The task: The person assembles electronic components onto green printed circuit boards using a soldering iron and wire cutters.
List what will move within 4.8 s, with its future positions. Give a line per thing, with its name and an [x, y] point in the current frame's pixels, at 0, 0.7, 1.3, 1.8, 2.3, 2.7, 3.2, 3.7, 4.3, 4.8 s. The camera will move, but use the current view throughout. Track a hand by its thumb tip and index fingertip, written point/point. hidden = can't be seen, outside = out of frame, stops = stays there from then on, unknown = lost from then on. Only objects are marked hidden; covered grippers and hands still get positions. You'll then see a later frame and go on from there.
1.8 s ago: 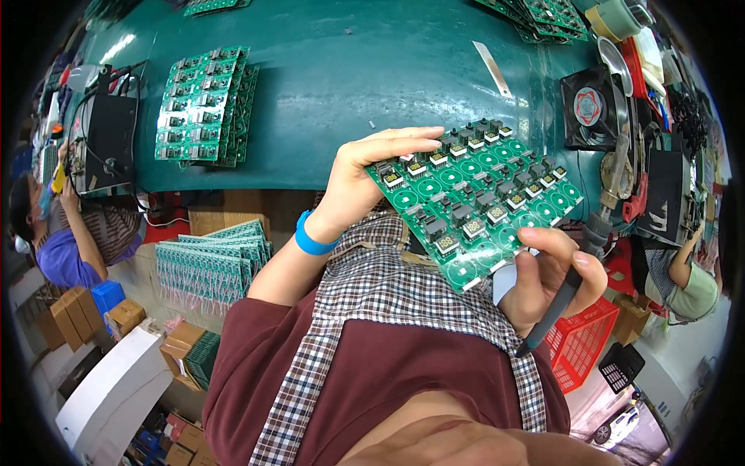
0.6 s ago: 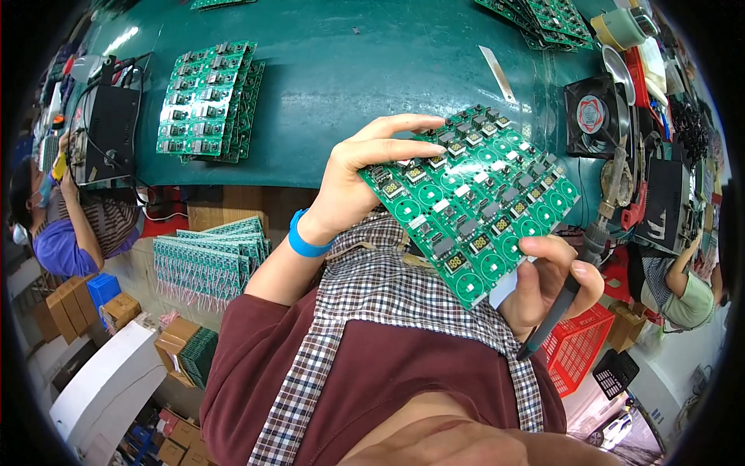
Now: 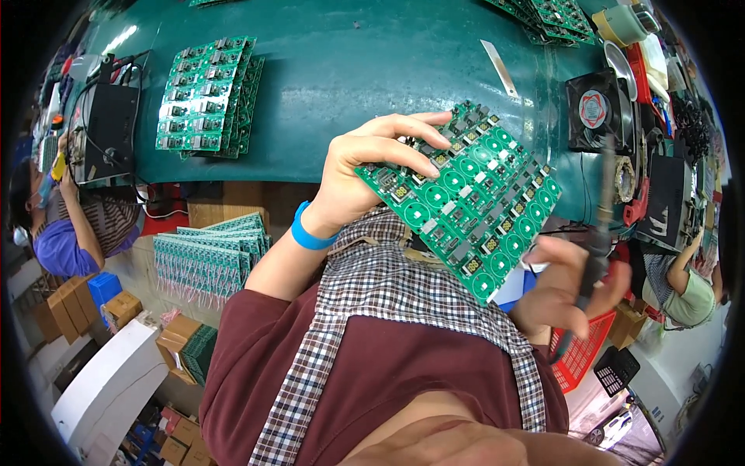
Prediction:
green circuit board panel: [466, 200] [460, 202] [460, 200] [460, 201] [456, 209] [452, 223] [451, 223] [450, 228] [491, 153] [486, 150]
soldering iron: [598, 247] [530, 258] [517, 256] [513, 254] [577, 260] [611, 236] [609, 233] [607, 232] [610, 185] [592, 170]
left hand: [427, 192]/[434, 173] [433, 204]/[443, 182] [432, 205]/[443, 184] [432, 204]/[443, 184] [426, 201]/[433, 180] [406, 190]/[411, 174] [395, 183]/[403, 171] [398, 187]/[404, 178] [434, 161]/[446, 146] [445, 173]/[447, 141]
right hand: [572, 341]/[602, 258] [536, 287]/[536, 261] [523, 282]/[525, 253] [521, 281]/[521, 254] [582, 301]/[596, 261] [620, 282]/[630, 233] [620, 271]/[626, 226] [618, 268]/[625, 225] [593, 223]/[616, 177] [577, 190]/[597, 160]

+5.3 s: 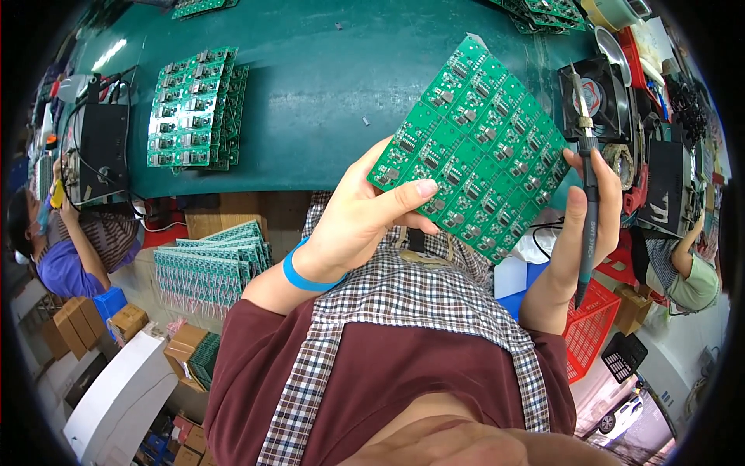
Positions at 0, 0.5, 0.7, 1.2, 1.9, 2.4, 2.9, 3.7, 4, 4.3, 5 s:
green circuit board panel: [474, 149] [476, 158] [478, 160] [489, 152] [492, 149] [467, 100] outside outside stops
soldering iron: [588, 163] [592, 167] [592, 169] [616, 184] [617, 182] [618, 191] [645, 245] [644, 243] [639, 242] [637, 252] [584, 195]
green circuit board panel: hidden hidden hidden hidden hidden outside outside outside outside hidden [477, 172]
left hand: [433, 179]/[433, 139] [428, 185]/[432, 147] [427, 187]/[434, 147] [435, 189]/[439, 148] [440, 186]/[443, 146] [388, 123]/[395, 102] outside outside outside outside [447, 255]/[476, 251]
right hand: [576, 184]/[594, 148] [576, 189]/[597, 157] [576, 189]/[597, 157] [598, 204]/[621, 173] [603, 203]/[623, 172] [598, 206]/[621, 179] [642, 249]/[655, 232] [643, 249]/[654, 231] [635, 243]/[648, 224] [632, 249]/[643, 227] [535, 199]/[546, 187]

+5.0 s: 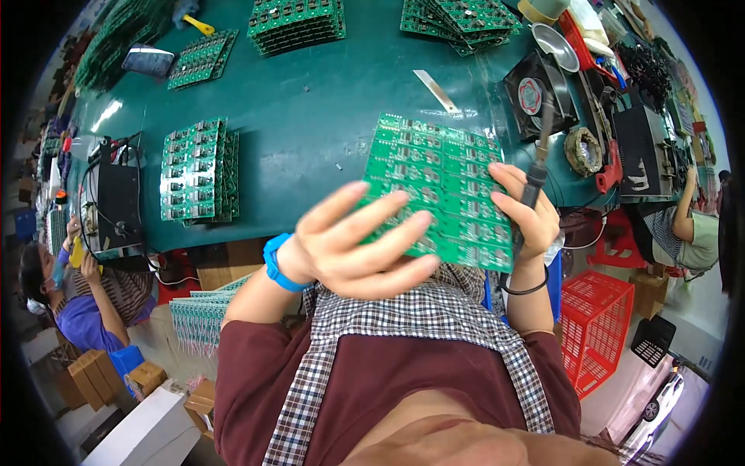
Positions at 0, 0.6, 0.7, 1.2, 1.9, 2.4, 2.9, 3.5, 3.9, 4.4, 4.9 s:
soldering iron: [534, 184] [518, 217] [520, 216] [525, 148] [510, 145] [467, 107] [456, 111] [451, 119] [442, 123] [454, 113] [535, 141]
green circuit board panel: [436, 192] [417, 222] [420, 222] [425, 151] [416, 158] [388, 153] [392, 169] [391, 176] [388, 178] [388, 167] [431, 190]
left hand: [412, 264]/[431, 254] [378, 188]/[368, 164] [378, 190]/[371, 167] [394, 194]/[403, 188] [374, 195]/[390, 181] [388, 198]/[399, 174] [404, 217]/[404, 190] [415, 234]/[409, 194] [415, 230]/[405, 190] [399, 217]/[395, 186] [379, 197]/[379, 176]
right hand: [491, 202]/[495, 188] [473, 228]/[475, 223] [475, 229]/[476, 223] [484, 155]/[511, 126] [476, 147]/[492, 135] [433, 110]/[439, 101] [424, 122]/[427, 109] [418, 131]/[419, 118] [411, 136]/[412, 126] [418, 123]/[422, 113] [474, 142]/[517, 87]

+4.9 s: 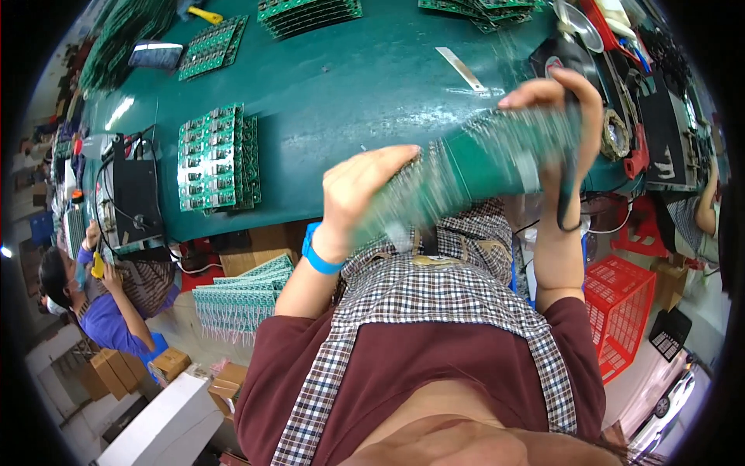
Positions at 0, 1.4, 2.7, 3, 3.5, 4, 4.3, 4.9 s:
soldering iron: [572, 122] [592, 207] [554, 96] [539, 112] [534, 122] [518, 114] [569, 163] [497, 229]
green circuit board panel: [466, 169] [455, 226] [473, 168] [481, 186] [408, 128] [398, 127] [347, 122] [336, 125]
left hand: [411, 175]/[410, 153] [388, 191]/[384, 189] [387, 217]/[418, 176] [438, 213]/[448, 202] [436, 197]/[420, 155] [428, 191]/[430, 163] [388, 173]/[374, 141] [395, 174]/[366, 145]
right hand: [509, 120]/[552, 66] [515, 217]/[572, 221] [517, 123]/[511, 86] [490, 137]/[476, 98] [491, 118]/[513, 85] [477, 107]/[488, 80] [614, 257]/[602, 148] [509, 251]/[511, 223]

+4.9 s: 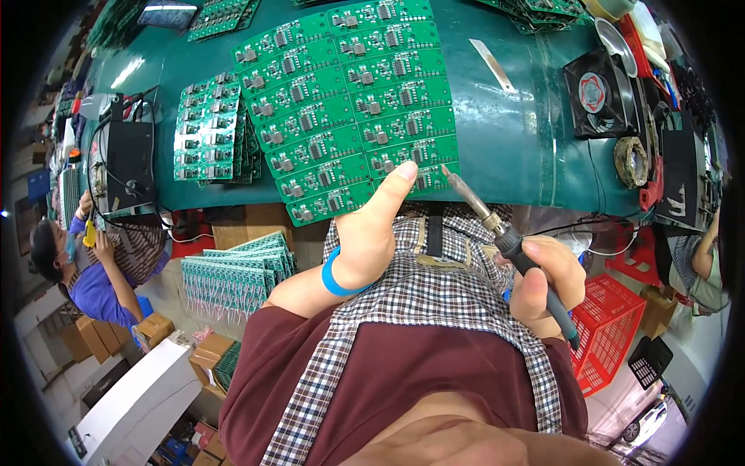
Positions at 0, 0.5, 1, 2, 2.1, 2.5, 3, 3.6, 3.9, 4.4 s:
soldering iron: [512, 247] [506, 242] [506, 240] [517, 242] [515, 241] [513, 239] [519, 250] [546, 251] [552, 254] [548, 261]
green circuit board panel: [352, 107] [356, 109] [357, 110] [365, 110] [366, 110] [366, 111] [362, 110] [395, 113] [397, 117] [401, 117]
left hand: [411, 171]/[383, 134] [416, 172]/[394, 140] [415, 175]/[393, 143] [416, 176]/[397, 141] [415, 173]/[398, 140] [417, 176]/[403, 145] [419, 177]/[397, 141] [425, 178]/[418, 138] [430, 181]/[418, 138] [443, 192]/[436, 163]
right hand: [521, 272]/[528, 242] [519, 264]/[517, 236] [517, 265]/[517, 235] [544, 269]/[532, 235] [541, 267]/[528, 233] [535, 263]/[524, 230] [529, 286]/[538, 243] [561, 305]/[561, 248] [557, 286]/[575, 249] [550, 279]/[564, 254]

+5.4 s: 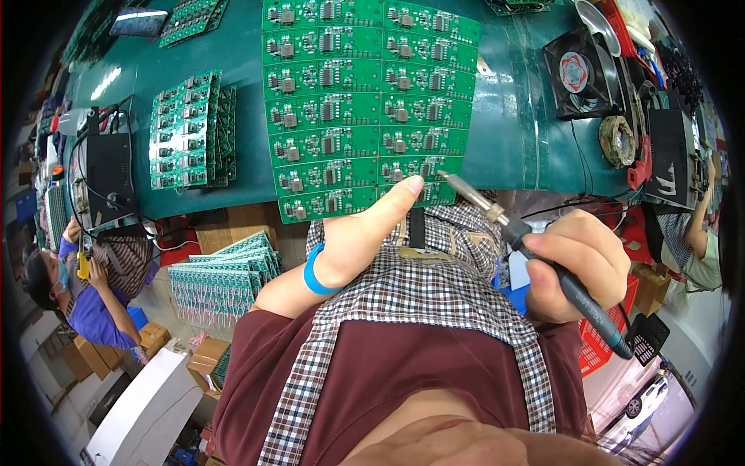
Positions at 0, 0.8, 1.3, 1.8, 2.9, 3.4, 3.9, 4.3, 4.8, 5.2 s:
soldering iron: [526, 241] [583, 232] [582, 230] [598, 222] [563, 133] [558, 129] [558, 127] [572, 144] [580, 155] [574, 140]
green circuit board panel: [372, 105] [382, 108] [385, 110] [378, 105] [427, 118] [428, 121] [427, 122] [432, 117] stops
left hand: [416, 183]/[409, 156] [405, 176]/[398, 132] [405, 174]/[397, 131] [411, 186]/[395, 136] [397, 181]/[392, 129] [395, 179]/[392, 129] [392, 180]/[391, 128] [395, 179]/[390, 125] [394, 178]/[343, 96] [389, 174]/[355, 93]
right hand: [525, 264]/[538, 237] [573, 292]/[605, 226] [579, 294]/[605, 229] [599, 282]/[618, 221] [512, 128]/[557, 95] [508, 129]/[549, 94] [507, 131]/[547, 94] [510, 138]/[568, 102] [512, 144]/[576, 115] [519, 133]/[572, 102]

